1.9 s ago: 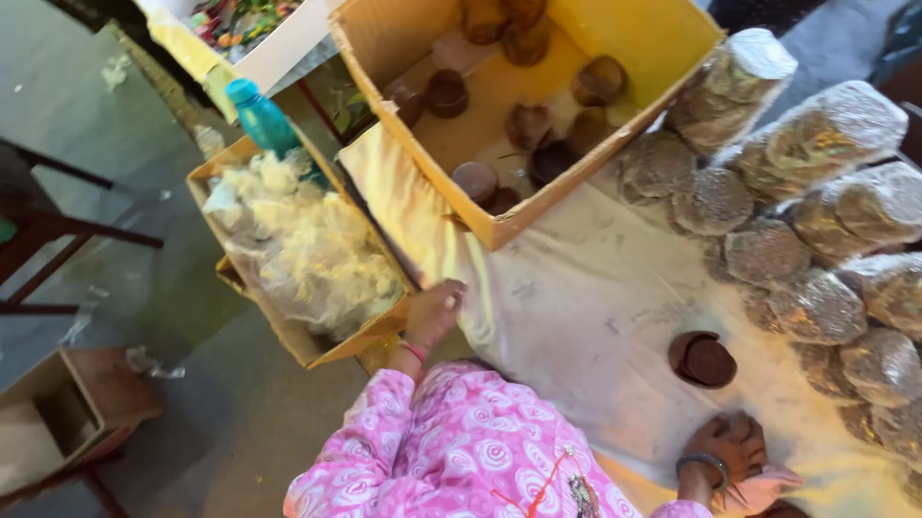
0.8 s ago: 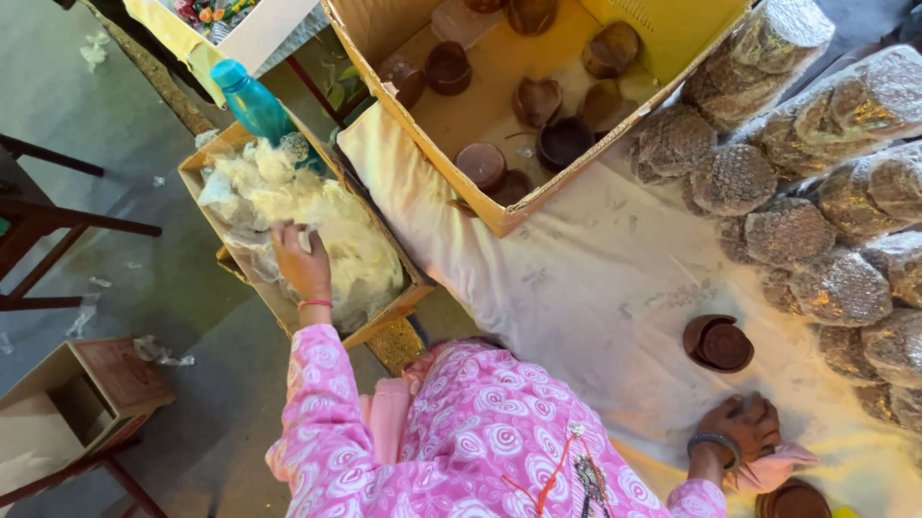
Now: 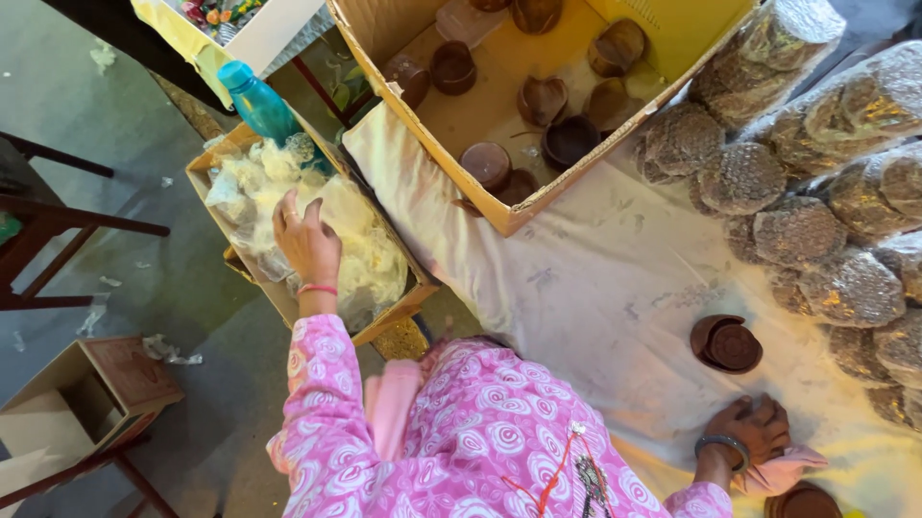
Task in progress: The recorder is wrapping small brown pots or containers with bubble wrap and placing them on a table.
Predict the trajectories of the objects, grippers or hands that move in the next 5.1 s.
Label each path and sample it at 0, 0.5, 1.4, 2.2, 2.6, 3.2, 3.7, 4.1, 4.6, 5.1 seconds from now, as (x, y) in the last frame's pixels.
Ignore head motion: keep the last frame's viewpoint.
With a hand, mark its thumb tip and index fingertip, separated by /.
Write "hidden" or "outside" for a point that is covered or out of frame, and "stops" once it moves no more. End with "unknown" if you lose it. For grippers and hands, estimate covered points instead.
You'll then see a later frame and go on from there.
bubble wrap sheet: hidden hidden hidden (473, 281) (551, 315) (624, 315) (652, 359) (660, 365) (647, 342) (591, 310)
left hand: (329, 218)/(328, 199) (365, 270)/(372, 259) (386, 311)/(376, 290) (456, 253)/(465, 253) (546, 290)/(553, 292) (594, 282)/(620, 300) (621, 302)/(629, 296) (625, 339)/(637, 326) (601, 280)/(610, 274) (613, 280)/(628, 279)
right hand: (745, 402)/(762, 401) (747, 400)/(762, 400) (747, 406)/(761, 405) (669, 345)/(695, 343) (637, 340)/(676, 326) (618, 336)/(648, 318) (672, 383)/(680, 353) (742, 409)/(719, 376) (722, 412)/(738, 406) (658, 379)/(670, 354)

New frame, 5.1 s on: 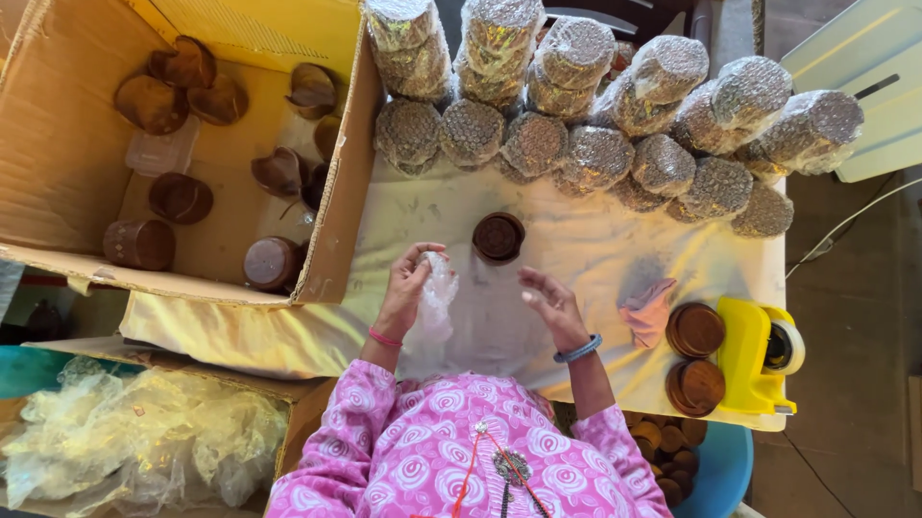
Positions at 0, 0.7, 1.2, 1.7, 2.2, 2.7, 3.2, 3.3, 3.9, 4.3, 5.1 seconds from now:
bubble wrap sheet: (435, 295) (471, 310) (471, 303) (493, 269) (487, 290) (498, 288) (482, 295) (494, 290) (504, 296) (498, 293) (498, 270)
left hand: (431, 260)/(441, 250) (450, 268)/(445, 263) (431, 259)/(426, 252) (430, 262)/(413, 235) (477, 274)/(471, 258) (467, 279)/(468, 280) (454, 249)/(466, 258) (458, 247)/(470, 251) (469, 270)/(467, 277) (486, 303)/(496, 301) (473, 278)/(476, 280)
right hand: (526, 300)/(520, 274) (496, 287)/(496, 288) (504, 289)/(508, 281) (550, 272)/(555, 272) (526, 288)/(526, 280) (558, 277)/(559, 283) (518, 304)/(518, 299) (529, 292)/(528, 291) (560, 294)/(559, 294) (494, 314)/(509, 266) (531, 285)/(527, 289)

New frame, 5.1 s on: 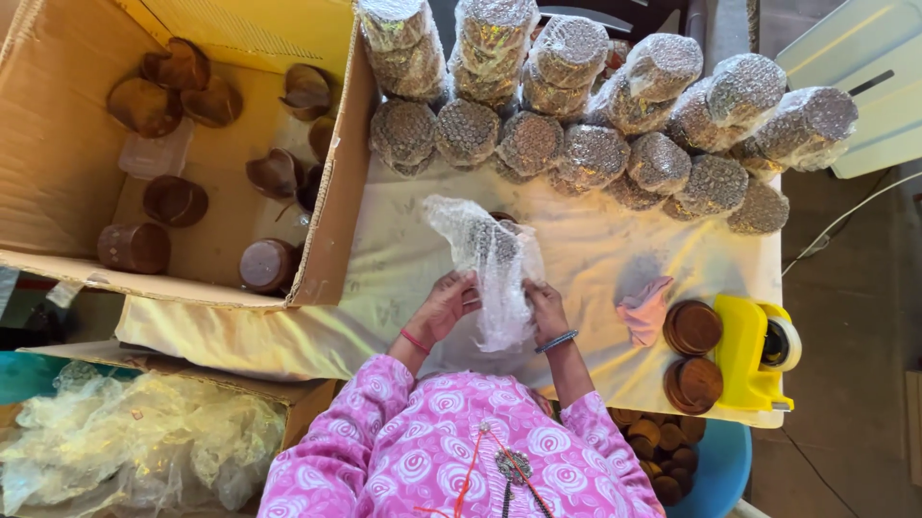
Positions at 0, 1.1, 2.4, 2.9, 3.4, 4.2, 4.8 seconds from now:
small brown round pot: (498, 236) (498, 236) (490, 232) (489, 231) (494, 228) (494, 235) (555, 275)
bubble wrap sheet: (494, 268) (497, 250) (484, 243) (492, 237) (500, 240) (498, 246) (545, 277)
left hand: (469, 276)/(472, 278) (439, 224)/(442, 237) (440, 247)/(419, 224) (484, 269)/(462, 218) (491, 253)/(494, 217) (486, 277)/(480, 214) (522, 302)/(532, 243)
right hand: (527, 281)/(523, 286) (555, 249)/(556, 248) (494, 254)/(518, 214) (524, 212)/(527, 208) (545, 223)/(548, 206) (490, 276)/(521, 216) (532, 306)/(581, 255)

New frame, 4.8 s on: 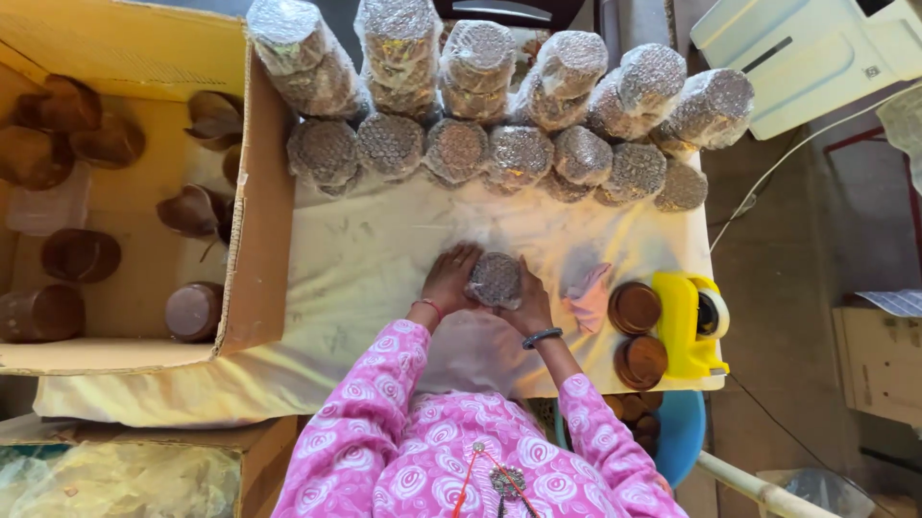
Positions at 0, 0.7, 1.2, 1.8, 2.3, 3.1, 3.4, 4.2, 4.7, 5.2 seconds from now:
small brown round pot: (496, 279) (490, 276) (496, 276) (493, 277) (491, 278) (496, 287) (492, 305) (505, 285) stops
bubble wrap sheet: (496, 279) (485, 271) (491, 269) (484, 239) (488, 268) (495, 284) (491, 297) (500, 300) (508, 294) (515, 281)
left hand: (477, 307)/(479, 248) (482, 312)/(471, 274) (495, 291)/(478, 260) (512, 298)/(481, 248) (503, 312)/(462, 255) (492, 316)/(473, 268) (483, 282)/(473, 288) (459, 320)/(454, 306) (457, 310)/(452, 304) (477, 303)/(478, 296)
right hand: (487, 310)/(527, 253) (520, 288)/(520, 263) (523, 291)/(530, 266) (487, 268)/(481, 247) (488, 295)/(488, 236) (504, 314)/(512, 258) (510, 284)/(514, 304) (537, 311)/(536, 302) (538, 333)/(532, 322) (527, 304)/(537, 284)

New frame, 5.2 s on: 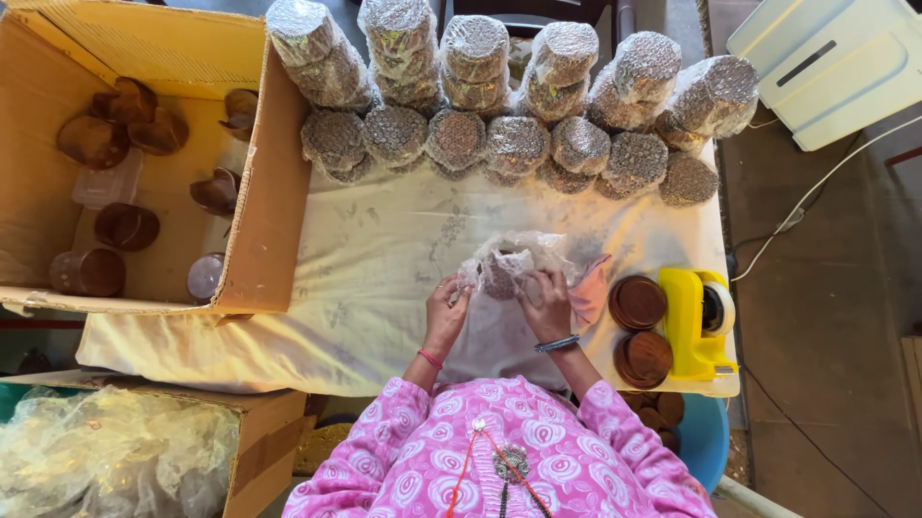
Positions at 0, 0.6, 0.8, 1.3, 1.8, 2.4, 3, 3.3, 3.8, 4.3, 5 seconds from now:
bubble wrap sheet: (507, 268) (517, 257) (516, 256) (520, 260) (520, 256) (529, 262) (521, 267) (510, 264) (525, 277) (524, 275) (514, 272)
left hand: (469, 287)/(472, 281) (520, 296)/(518, 268) (517, 307)/(520, 269) (479, 260)/(470, 241) (468, 228)/(470, 220) (496, 260)/(496, 250) (507, 291)/(502, 267) (505, 295)/(503, 271) (507, 297)/(508, 263) (508, 296)/(512, 260) (506, 292)/(515, 259)
right hand: (518, 291)/(528, 271) (526, 279)/(522, 267) (540, 278)/(533, 262) (523, 282)/(513, 263) (521, 281)/(513, 262) (522, 281)/(514, 262) (539, 277)/(545, 265) (523, 278)/(515, 264) (554, 290)/(550, 271) (528, 295)/(543, 273) (538, 287)/(531, 269)

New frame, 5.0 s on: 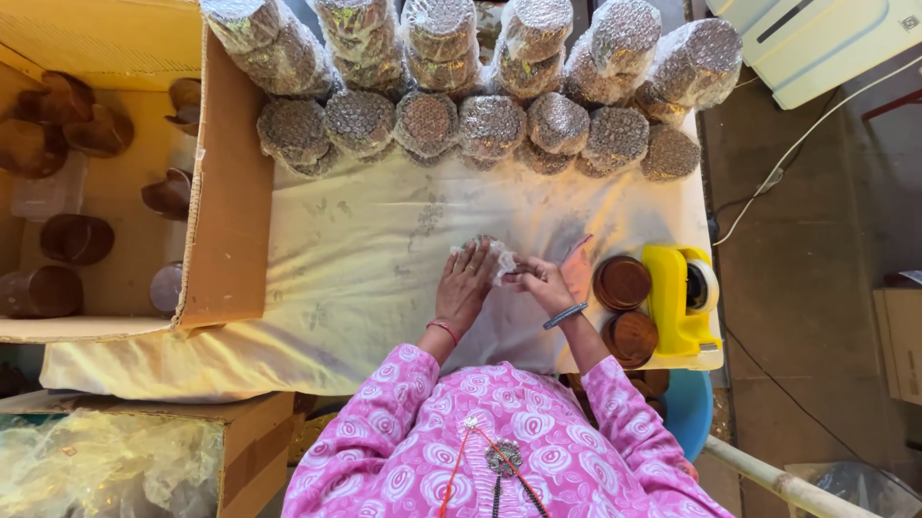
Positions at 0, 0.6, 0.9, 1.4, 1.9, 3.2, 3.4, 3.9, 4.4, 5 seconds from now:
left hand: (487, 283)/(494, 249) (447, 269)/(429, 232) (473, 274)/(461, 242) (499, 293)/(471, 246) (484, 267)/(479, 239) (485, 265)/(475, 240) (485, 264)/(477, 239) (484, 255)/(484, 227) (494, 271)/(485, 242) (492, 270)/(483, 244)
right hand: (519, 275)/(512, 256) (497, 272)/(499, 263) (496, 272)/(498, 262) (492, 263)/(491, 257) (523, 251)/(523, 228) (485, 253)/(478, 230) (485, 248)/(480, 233) (497, 244)/(510, 234) (499, 249)/(500, 241) (498, 258)/(501, 244)

